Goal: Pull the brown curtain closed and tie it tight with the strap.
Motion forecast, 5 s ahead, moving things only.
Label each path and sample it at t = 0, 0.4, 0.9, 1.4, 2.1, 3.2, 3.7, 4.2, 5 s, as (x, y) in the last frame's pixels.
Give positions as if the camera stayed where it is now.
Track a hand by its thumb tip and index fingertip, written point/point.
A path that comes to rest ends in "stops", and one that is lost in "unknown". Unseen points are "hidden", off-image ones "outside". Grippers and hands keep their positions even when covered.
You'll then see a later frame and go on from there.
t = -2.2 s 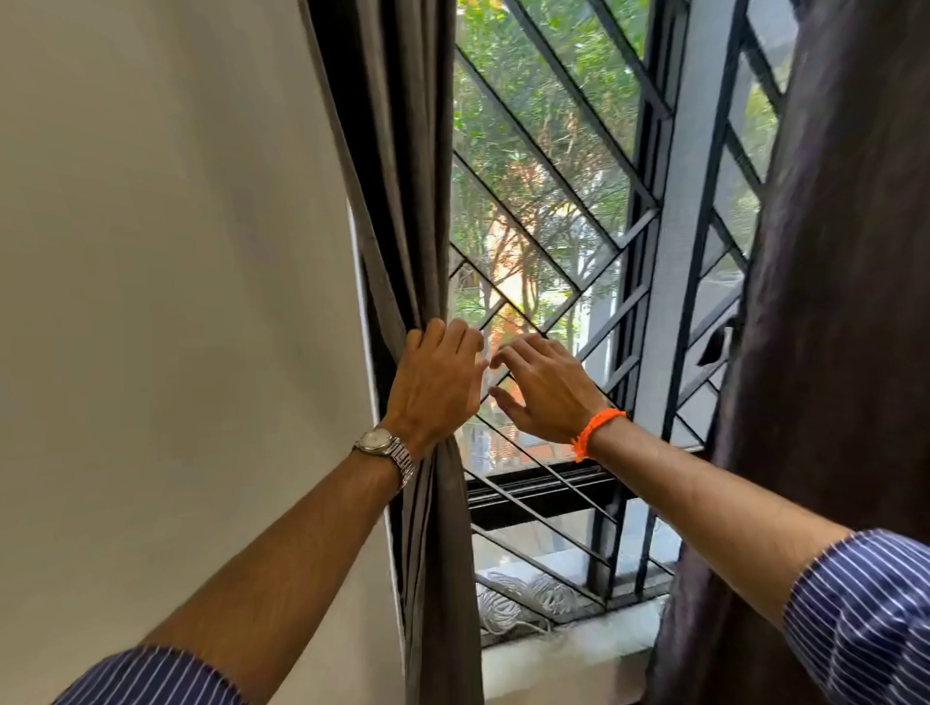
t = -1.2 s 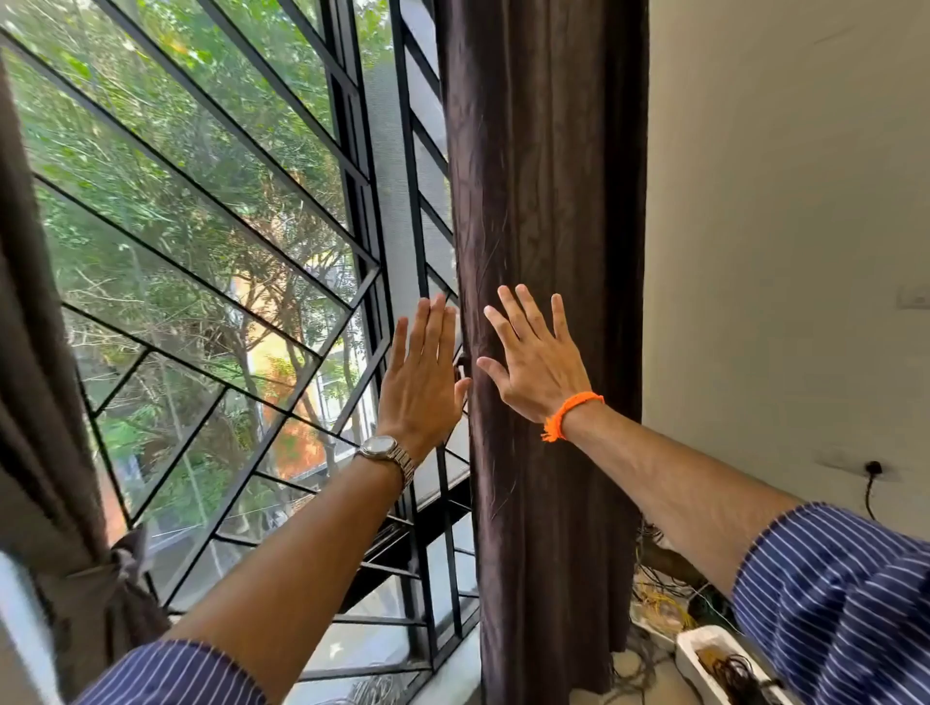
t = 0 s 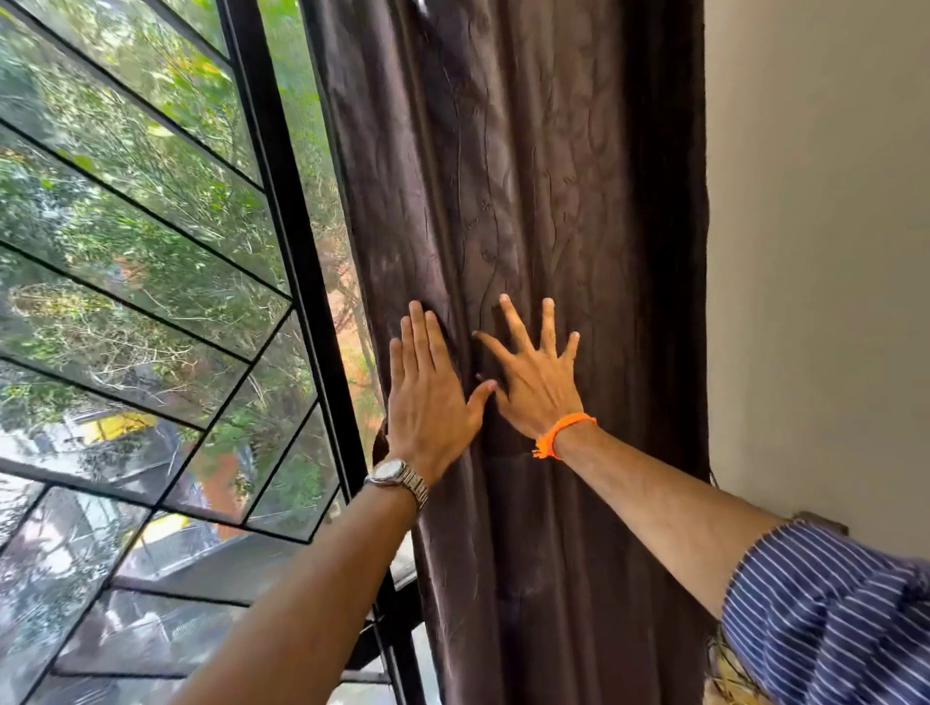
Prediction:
dark brown curtain: (559, 283) (543, 269) (582, 295) (623, 296) (613, 291) (642, 273) (645, 270) (629, 274) (599, 247)
left hand: (493, 378)/(424, 317) (510, 362)/(460, 312) (548, 337)/(490, 320) (527, 358)/(505, 356) (533, 349)/(510, 330) (591, 330)/(559, 322) (553, 343)/(555, 343) (543, 347)/(546, 347) (607, 306)/(580, 316)
right hand: (488, 381)/(482, 334) (514, 348)/(521, 294) (533, 353)/(535, 358) (576, 364)/(587, 344) (579, 347)/(595, 324) unknown

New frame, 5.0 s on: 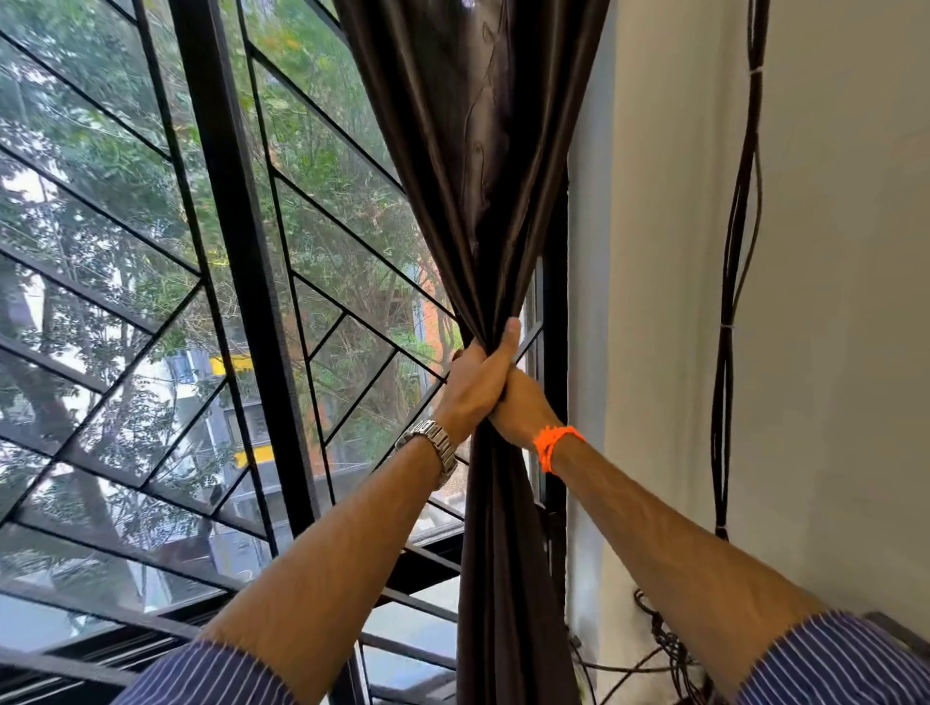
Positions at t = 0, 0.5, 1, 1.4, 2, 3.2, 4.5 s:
dark brown curtain: (487, 247) (477, 249) (483, 269) (489, 269) (497, 265) (504, 263) (506, 265)
brown fabric tie strap: (372, 401) (372, 401) (372, 401) (372, 401) (469, 371) (474, 400) (490, 394)
left hand: (519, 323)/(508, 330) (484, 366)/(482, 367) (472, 359)/(470, 366) (527, 333)/(499, 345) (441, 337)/(485, 355) (479, 378)/(509, 384) (477, 434)/(494, 403)
right hand: (487, 391)/(484, 366) (514, 420)/(481, 392) (492, 369)/(513, 349) (497, 379)/(487, 361) (507, 393)/(502, 377) (486, 399)/(530, 359) (498, 390)/(517, 375)

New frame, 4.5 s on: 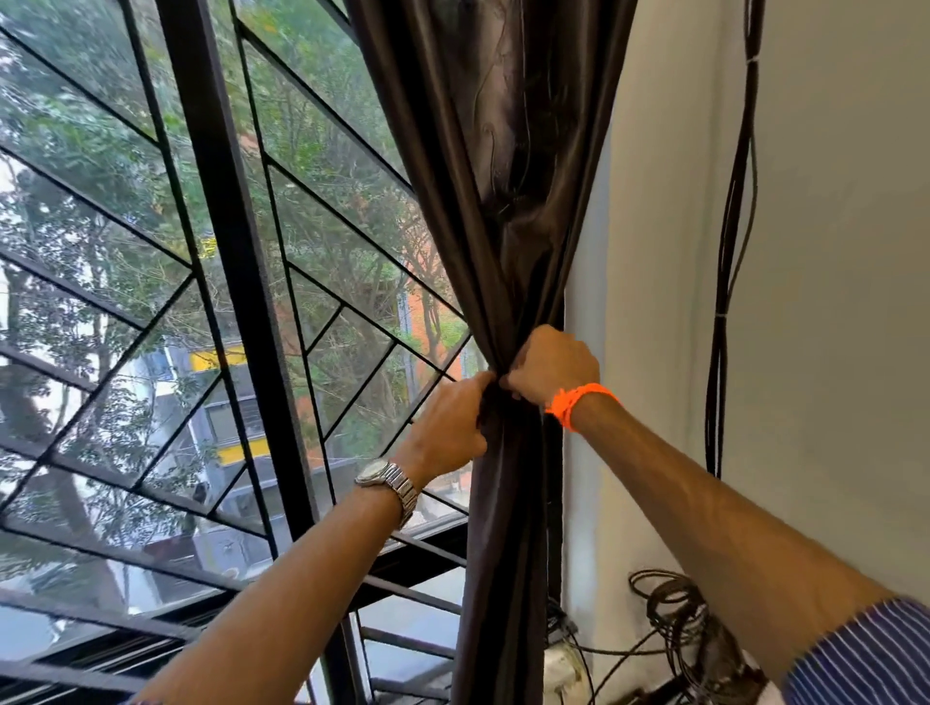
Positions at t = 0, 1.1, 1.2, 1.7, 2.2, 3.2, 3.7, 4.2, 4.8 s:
dark brown curtain: (511, 254) (501, 241) (497, 241) (507, 255) (505, 256) (494, 254) (488, 255) (491, 243) (496, 243)
brown fabric tie strap: (497, 385) (513, 386) (510, 381) (518, 384) (511, 361) (494, 357) (486, 358) (495, 357) (508, 360)
left hand: (484, 426)/(500, 395) (507, 382)/(510, 371) (496, 373)/(502, 372) (506, 370)/(505, 371) (517, 367)/(507, 344) (494, 380)/(488, 356) (483, 372)/(476, 353) (484, 360)/(488, 352) (496, 358)/(486, 367)
right hand: (504, 381)/(523, 366) (482, 338)/(483, 340) (483, 339)/(488, 329) (485, 357)/(496, 338) (509, 383)/(509, 349) (493, 321)/(496, 338) (477, 322)/(484, 340) (505, 351)/(495, 350) (528, 376)/(521, 369)

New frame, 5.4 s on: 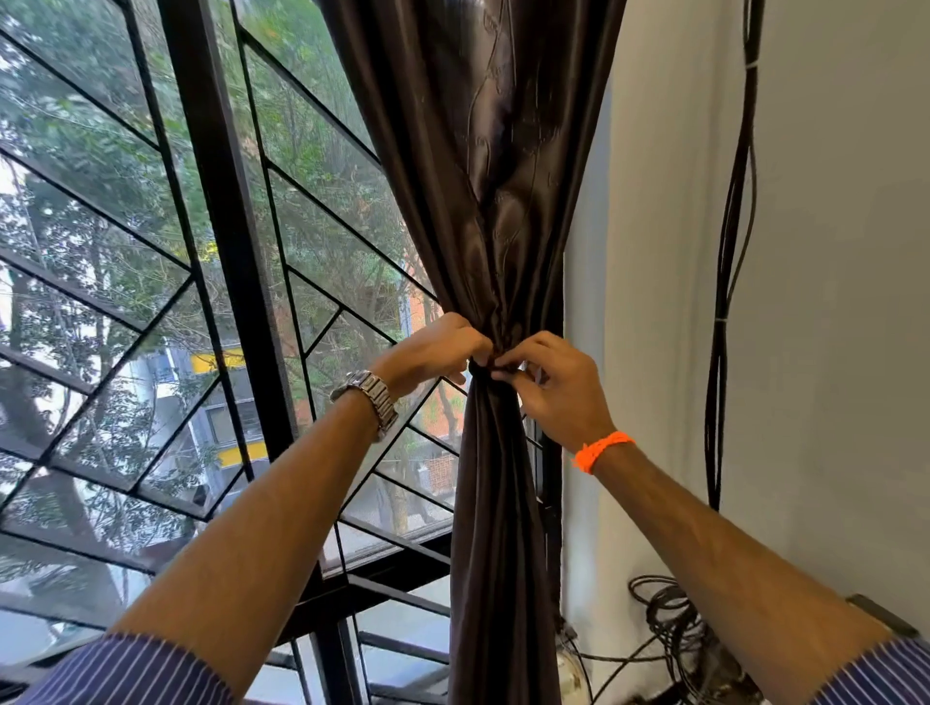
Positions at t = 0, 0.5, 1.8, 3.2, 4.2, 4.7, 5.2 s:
dark brown curtain: (491, 247) (491, 247) (479, 103) (461, 75) (465, 89) (439, 47) (413, 2)
brown fabric tie strap: (488, 369) (499, 376) (435, 333) stops
left hand: (488, 352)/(487, 365) (478, 368)/(477, 356) (389, 41)/(372, 15) (392, 47)/(385, 48) (402, 77)/(397, 76) (414, 45)/(423, 68) (413, 22)/(388, 37)
right hand: (501, 372)/(502, 363) (525, 388)/(528, 384) (510, 60)/(527, 46) (490, 35)/outside (504, 55)/(584, 32) (419, 98)/(416, 83) (421, 123)/(404, 114)

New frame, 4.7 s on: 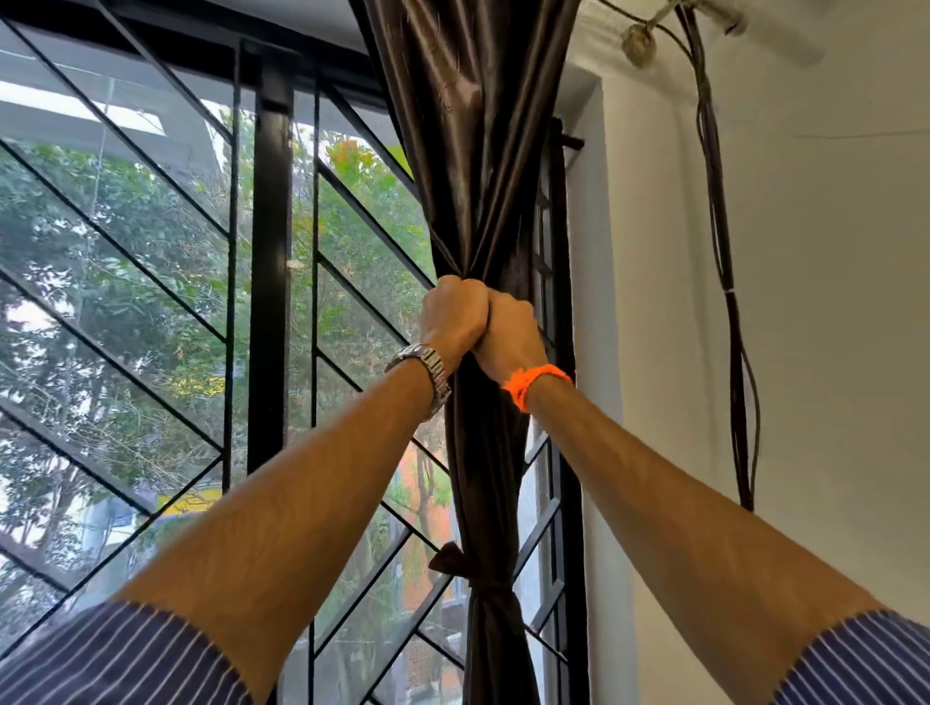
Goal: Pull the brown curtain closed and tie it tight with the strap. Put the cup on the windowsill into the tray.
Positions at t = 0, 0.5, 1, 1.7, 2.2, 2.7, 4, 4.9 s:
dark brown curtain: (487, 283) (471, 258) (400, 219) outside outside outside outside hidden
left hand: (470, 287)/(473, 298) (472, 273)/(450, 280) (368, 261)/(370, 265) outside outside outside outside (145, 505)/(154, 414)
right hand: (469, 322)/(466, 308) (473, 345)/(460, 339) (349, 368)/(412, 287) outside outside outside outside (218, 513)/(229, 405)

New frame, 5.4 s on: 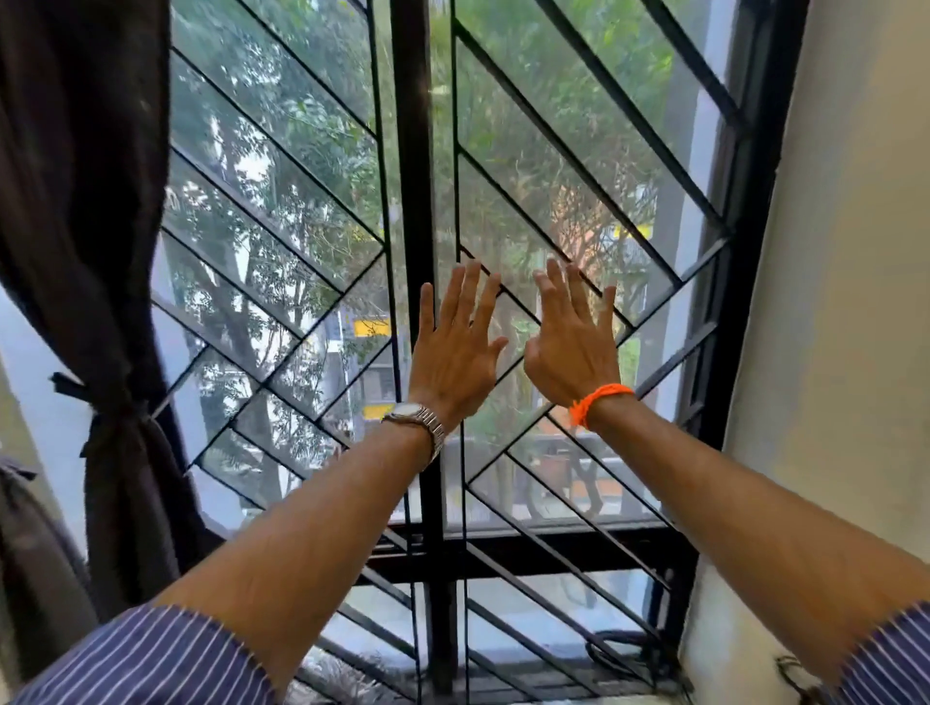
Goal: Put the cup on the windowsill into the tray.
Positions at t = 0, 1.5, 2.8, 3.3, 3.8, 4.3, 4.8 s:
left hand: (504, 339)/(491, 275) outside/(512, 703) outside outside outside outside outside
right hand: (541, 344)/(540, 272) outside/(525, 691) outside outside outside outside outside

